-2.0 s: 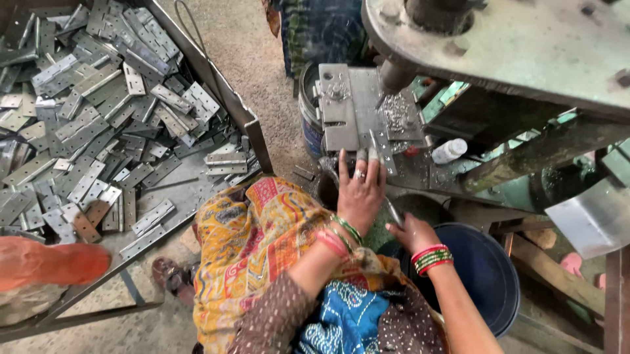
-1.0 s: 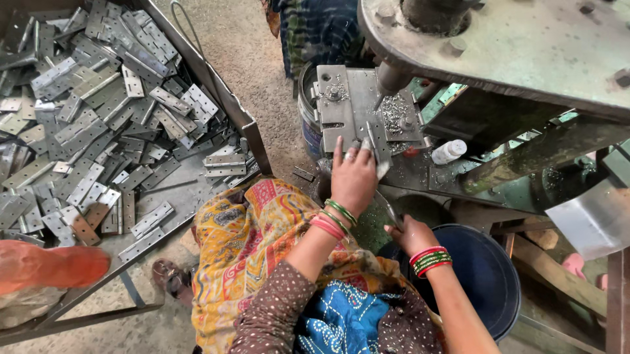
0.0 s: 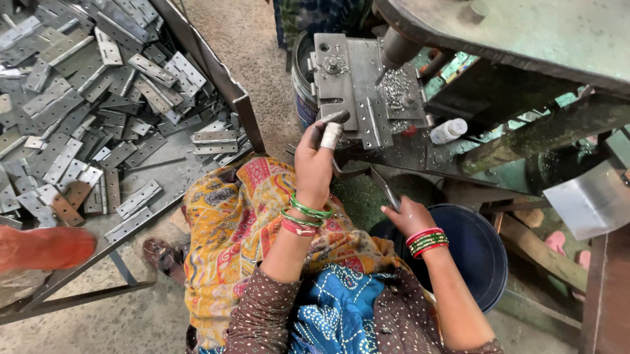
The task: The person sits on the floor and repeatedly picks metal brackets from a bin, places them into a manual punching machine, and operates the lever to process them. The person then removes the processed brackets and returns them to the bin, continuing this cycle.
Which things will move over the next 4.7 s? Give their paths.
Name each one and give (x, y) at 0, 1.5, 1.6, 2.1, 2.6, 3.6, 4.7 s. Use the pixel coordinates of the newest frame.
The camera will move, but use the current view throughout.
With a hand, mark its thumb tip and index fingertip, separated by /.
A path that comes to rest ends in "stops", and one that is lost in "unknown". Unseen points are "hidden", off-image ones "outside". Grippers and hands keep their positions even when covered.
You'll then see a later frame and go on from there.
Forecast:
metal machine lever: (380, 184) (369, 191) (372, 186) (369, 190) (379, 183) (367, 192) (383, 166)
steel hinge bracket: (373, 121) (366, 101) (367, 96) (364, 88) (363, 73) (349, 68) (366, 57)
steel hinge bracket: (139, 199) (139, 199) (139, 199) (139, 199) (139, 199) (139, 199) (129, 208)
left hand: (337, 129)/(339, 115) (363, 129)/(359, 117) (363, 130)/(359, 119) (361, 115)/(358, 108) (369, 105)/(359, 99) (353, 117)/(353, 114) (125, 214)/(119, 192)
right hand: (383, 208)/(400, 211) (372, 209)/(385, 207) (371, 210)/(383, 207) (373, 211)/(386, 208) (381, 209)/(395, 207) (373, 213)/(383, 210) (392, 200)/(405, 201)

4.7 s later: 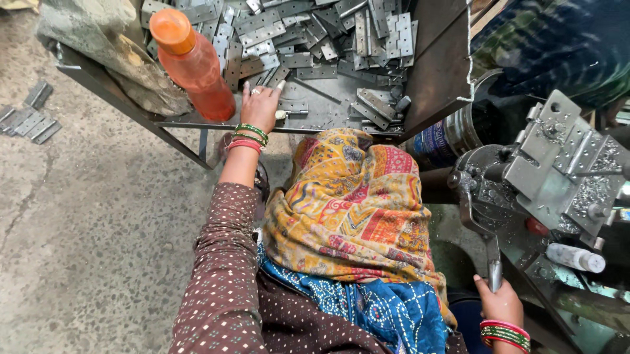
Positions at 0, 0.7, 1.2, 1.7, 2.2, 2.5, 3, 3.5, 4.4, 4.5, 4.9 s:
metal machine lever: (490, 242) (492, 244) (492, 237) (482, 251) (482, 250) (484, 249) (489, 253) (484, 253) (466, 255) (467, 253) (457, 257)
steel hinge bracket: (287, 105) (288, 107) (286, 103) (416, 113) (614, 195) (605, 195) outside outside outside outside (622, 184)
left hand: (270, 105)/(281, 86) (273, 105)/(286, 89) (273, 103)/(281, 94) (371, 121)/(387, 107) (522, 208)/(559, 193) (523, 196)/(540, 169) (542, 221)/(556, 183) (551, 211)/(546, 176) (543, 189)/(542, 179) stops
right hand: (475, 275)/(482, 285) (478, 275)/(488, 287) (479, 272)/(489, 287) (470, 275)/(483, 284) (468, 273)/(482, 283) (473, 273)/(484, 282) (476, 274)/(490, 285) (472, 272)/(486, 285) (454, 270)/(466, 277) (453, 269)/(463, 278) (446, 270)/(455, 279)

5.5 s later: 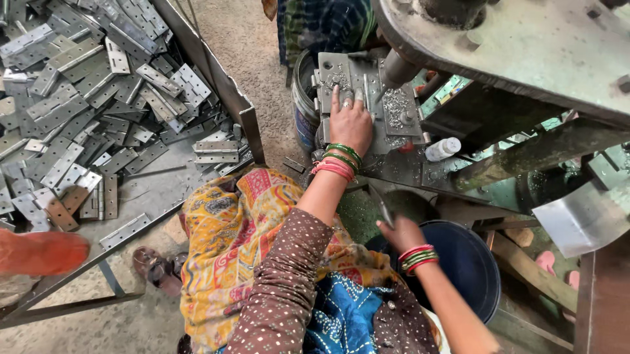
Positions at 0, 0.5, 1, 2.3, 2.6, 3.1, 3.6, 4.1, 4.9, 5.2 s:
steel hinge bracket: (365, 92) (366, 87) (364, 89) (359, 127) (368, 118) (368, 116) (369, 102) (369, 91) (364, 91) (366, 84)
left hand: (366, 115)/(361, 113) (362, 122)/(360, 119) (364, 115)/(360, 114) (370, 143)/(360, 122) (379, 140)/(365, 131) (372, 142)/(366, 129) (369, 132)/(362, 122) (368, 115)/(362, 109) (367, 127)/(359, 120) (366, 119)/(362, 115)
right hand: (378, 222)/(393, 221) (383, 224)/(400, 224) (375, 227)/(386, 228) (382, 217)/(398, 217) (382, 219)/(399, 220) (372, 225)/(383, 215) (371, 225)/(383, 226) (376, 221)/(390, 222) (367, 224)/(378, 221) (380, 224)/(395, 226)

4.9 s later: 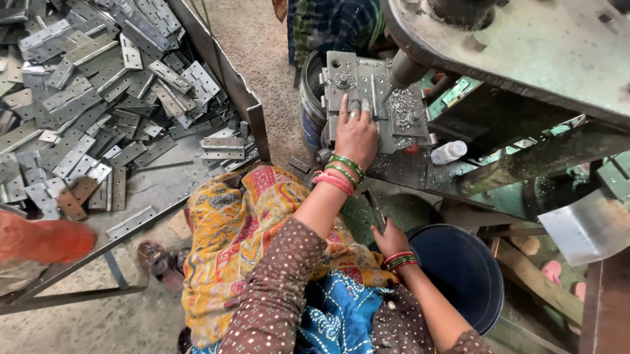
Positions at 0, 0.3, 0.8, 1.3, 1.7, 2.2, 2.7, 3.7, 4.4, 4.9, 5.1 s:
metal machine lever: (372, 206) (384, 201) (383, 195) (383, 189) (381, 186) (385, 188) (391, 193) (375, 203) stops
steel hinge bracket: (373, 94) (375, 87) (375, 79) (375, 79) (375, 79) (375, 79) (375, 79) (375, 79) (375, 79) hidden hidden
steel hinge bracket: (131, 222) (131, 222) (131, 222) (126, 226) (133, 204) (134, 205) (236, 132) (375, 112) (375, 105) (375, 93) (374, 90)
left hand: (374, 129)/(366, 122) (374, 121)/(370, 117) (343, 130)/(343, 119) (125, 221)/(128, 215) (136, 206)/(134, 201) (131, 205)/(119, 202) (233, 144)/(223, 127) (375, 136)/(370, 123) (372, 131)/(367, 117) (372, 119)/(367, 110) (372, 122)/(368, 115)
right hand: (372, 227)/(383, 224) (385, 228)/(400, 230) (382, 222)/(394, 222) (389, 221)/(402, 224) (388, 220)/(399, 222) (391, 220)/(404, 225) (393, 220)/(406, 221) (377, 223)/(387, 222) (376, 226)/(387, 224) (378, 226)/(390, 225) (379, 226)/(393, 223)

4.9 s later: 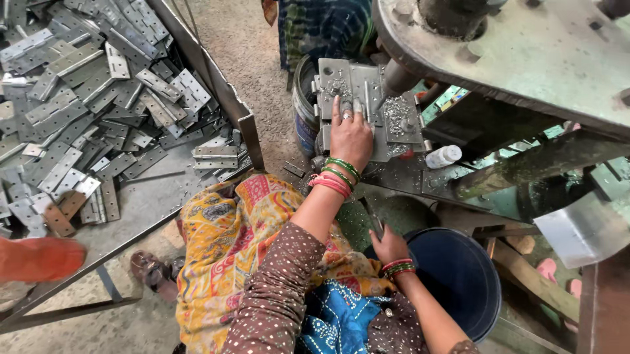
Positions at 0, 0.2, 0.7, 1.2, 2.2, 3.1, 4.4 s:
metal machine lever: (369, 211) (371, 210) (371, 215) (379, 204) (380, 202) (371, 211) (371, 211)
steel hinge bracket: (366, 100) (365, 98) (369, 93) (371, 140) (343, 125) (369, 122) (369, 101)
left hand: (364, 126)/(359, 116) (364, 129)/(360, 122) (363, 122)/(360, 122) (370, 168)/(369, 154) (353, 133)/(345, 112) (369, 147)/(362, 129) (371, 138)/(362, 127)
right hand: (372, 232)/(384, 230) (372, 232)/(387, 227) (372, 231)/(383, 231) (379, 227)/(397, 224) (381, 227)/(398, 225) (370, 232)/(381, 231) (370, 233)/(381, 231)

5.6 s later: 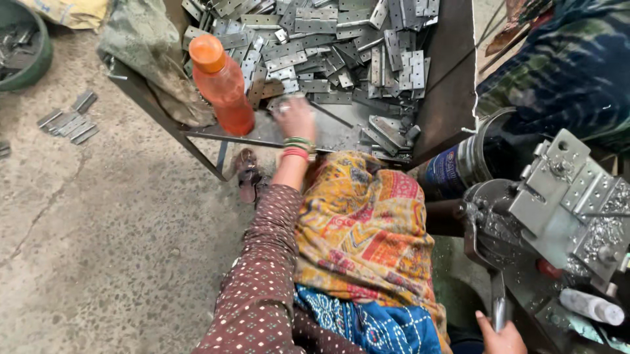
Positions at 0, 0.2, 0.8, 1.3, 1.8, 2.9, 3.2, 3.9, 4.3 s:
metal machine lever: (496, 279) (501, 284) (501, 280) (494, 276) (491, 286) stops
steel hinge bracket: hidden (284, 103) (289, 118) (284, 117) (378, 115) (563, 223) (568, 232) (546, 214) (563, 224)
left hand: (308, 109)/(302, 99) (295, 107)/(291, 97) (285, 123)/(278, 116) (283, 117)/(282, 114) (370, 123)/(373, 115) (540, 240)/(558, 219) (540, 261)/(572, 246) (533, 240)/(548, 211) (553, 246)/(555, 221)
right hand: (475, 309)/(481, 321) (475, 313)/(485, 329) (481, 312)/(488, 325) (477, 308)/(485, 326) (475, 309)/(485, 321) (480, 311)/(495, 325) stops

